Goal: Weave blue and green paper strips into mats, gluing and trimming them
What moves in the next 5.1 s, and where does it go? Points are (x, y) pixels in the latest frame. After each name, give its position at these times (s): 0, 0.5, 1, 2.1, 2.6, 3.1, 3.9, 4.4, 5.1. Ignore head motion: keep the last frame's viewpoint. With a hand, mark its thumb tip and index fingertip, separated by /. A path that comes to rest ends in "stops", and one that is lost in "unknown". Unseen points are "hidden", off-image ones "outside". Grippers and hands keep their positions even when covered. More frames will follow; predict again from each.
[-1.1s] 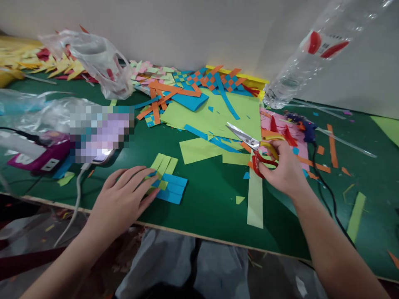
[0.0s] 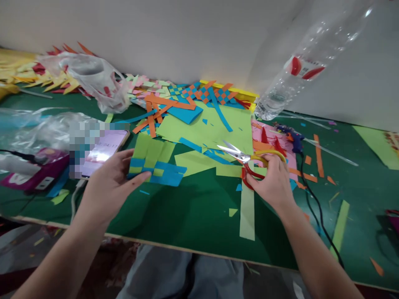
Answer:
blue and green woven paper mat: (154, 164) (181, 131) (178, 128) (171, 122) (167, 122) (177, 126) (189, 133) stops
red and yellow handled scissors: (247, 159) (247, 151) (222, 154) (216, 147) (244, 150) (256, 149) (232, 163) (231, 168) (229, 166)
left hand: (150, 171)/(142, 151) (176, 133)/(170, 126) (175, 130)/(166, 122) (168, 127)/(156, 119) (167, 127)/(159, 122) (175, 131)/(167, 124) (183, 139)/(175, 125) (185, 141)/(178, 126) (184, 140)/(176, 123)
right hand: (248, 172)/(259, 157) (246, 164)/(259, 148) (224, 167)/(232, 150) (221, 158)/(228, 148) (244, 161)/(250, 152) (249, 163)/(259, 154) (233, 176)/(236, 162) (233, 180)/(232, 167) (235, 178)/(234, 173)

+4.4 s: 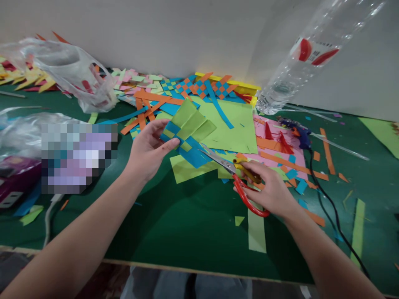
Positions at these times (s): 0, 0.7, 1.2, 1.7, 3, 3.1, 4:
blue and green woven paper mat: (188, 136) (185, 134) (183, 130) (170, 127) (202, 177) (202, 178) (202, 184)
red and yellow handled scissors: (235, 170) (233, 168) (246, 157) hidden (247, 152) stops
left hand: (180, 142)/(170, 124) (179, 140)/(169, 120) (177, 136)/(164, 119) (164, 128)/(153, 118) (204, 167)/(202, 158) (205, 170)/(204, 161) (207, 172)/(205, 170)
right hand: (238, 184)/(236, 168) (240, 181)/(238, 175) (244, 173)/(245, 165) unknown

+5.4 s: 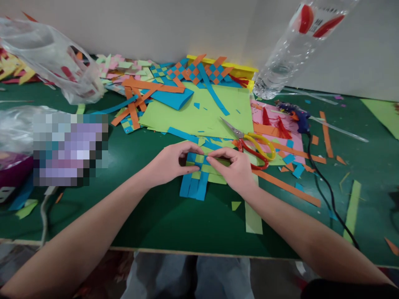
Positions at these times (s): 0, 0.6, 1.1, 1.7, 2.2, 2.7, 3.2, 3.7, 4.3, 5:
blue and green woven paper mat: (200, 170) (200, 171) (200, 171) (199, 169) (197, 159) (197, 168) (198, 168) (197, 169) (196, 172) (196, 173)
left hand: (201, 169)/(201, 155) (202, 163)/(201, 156) (202, 166)/(202, 156) (204, 170)/(203, 148) (198, 157)/(195, 140) (201, 164)/(201, 148) (202, 168)/(204, 149) (201, 172)/(205, 149) (203, 174)/(205, 155) (202, 174)/(204, 154)
right hand: (208, 159)/(208, 158) (207, 160)/(208, 159) (208, 160)/(208, 158) (208, 160)/(208, 158) (209, 160)/(211, 145) (207, 173)/(208, 166) (209, 177)/(206, 173) (206, 182)/(208, 175) (208, 177)/(208, 169) (208, 175)/(207, 168)

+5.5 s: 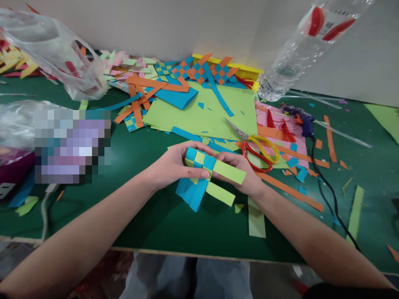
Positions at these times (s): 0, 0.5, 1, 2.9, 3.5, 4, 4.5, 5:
blue and green woven paper mat: (202, 176) (204, 178) (204, 175) (201, 167) (199, 169) (200, 169) (199, 170) (201, 166)
left hand: (210, 176)/(211, 156) (212, 179)/(213, 154) (214, 177)/(213, 158) (208, 157)/(206, 154) (209, 157)/(205, 158) (210, 157)/(205, 161) (209, 160)/(206, 159) (208, 164)/(203, 154)
right hand: (211, 178)/(212, 168) (208, 181)/(210, 170) (208, 179)/(219, 169) (207, 167)/(207, 160) (206, 167)/(209, 167) (207, 169)/(208, 168) (207, 167)/(208, 162) (209, 165)/(207, 158)

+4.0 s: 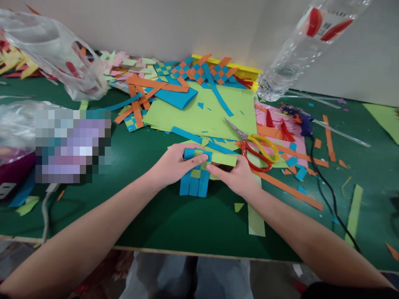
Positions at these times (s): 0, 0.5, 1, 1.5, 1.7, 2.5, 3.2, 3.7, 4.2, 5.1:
blue and green woven paper mat: (199, 169) (199, 170) (201, 165) (201, 166) (201, 165) (197, 157) (206, 165) (205, 151) (204, 154) (205, 156)
left hand: (210, 156)/(205, 160) (208, 159)/(206, 158) (208, 163)/(203, 153) (209, 164)/(205, 154) (208, 165)/(205, 154) (203, 153)/(198, 143) (204, 164)/(202, 162) (201, 147)/(199, 144) (209, 155)/(199, 153) (209, 155)/(199, 156)
right hand: (207, 168)/(208, 168) (207, 167)/(207, 162) (209, 164)/(207, 157) (207, 166)/(207, 160) (207, 166)/(208, 165) (209, 165)/(206, 158) (214, 162)/(217, 169) (216, 155)/(216, 157) (215, 158)/(216, 157) (214, 159)/(219, 164)

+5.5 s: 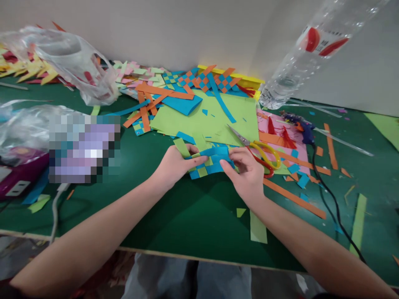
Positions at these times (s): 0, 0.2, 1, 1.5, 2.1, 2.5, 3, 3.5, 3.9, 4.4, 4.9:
blue and green woven paper mat: (206, 159) (206, 160) (203, 161) (204, 159) (206, 158) (208, 157) (203, 156) (197, 151) (200, 152) stops
left hand: (210, 158)/(199, 158) (210, 158)/(201, 157) (209, 158)/(199, 159) (207, 158)/(198, 159) (213, 163)/(206, 159) (211, 161)/(203, 164) (209, 158)/(207, 153) (203, 150)/(200, 149) (207, 154)/(201, 153) (208, 154)/(203, 154) (208, 156)/(205, 155)
right hand: (222, 160)/(225, 161) (222, 161)/(224, 162) (220, 164)/(220, 168) (219, 166)/(220, 170) (218, 163)/(226, 160) (220, 160)/(222, 160) (216, 159)/(216, 159) (205, 154)/(203, 152) (211, 153)/(211, 153) (212, 154)/(214, 158) (212, 155)/(216, 162)

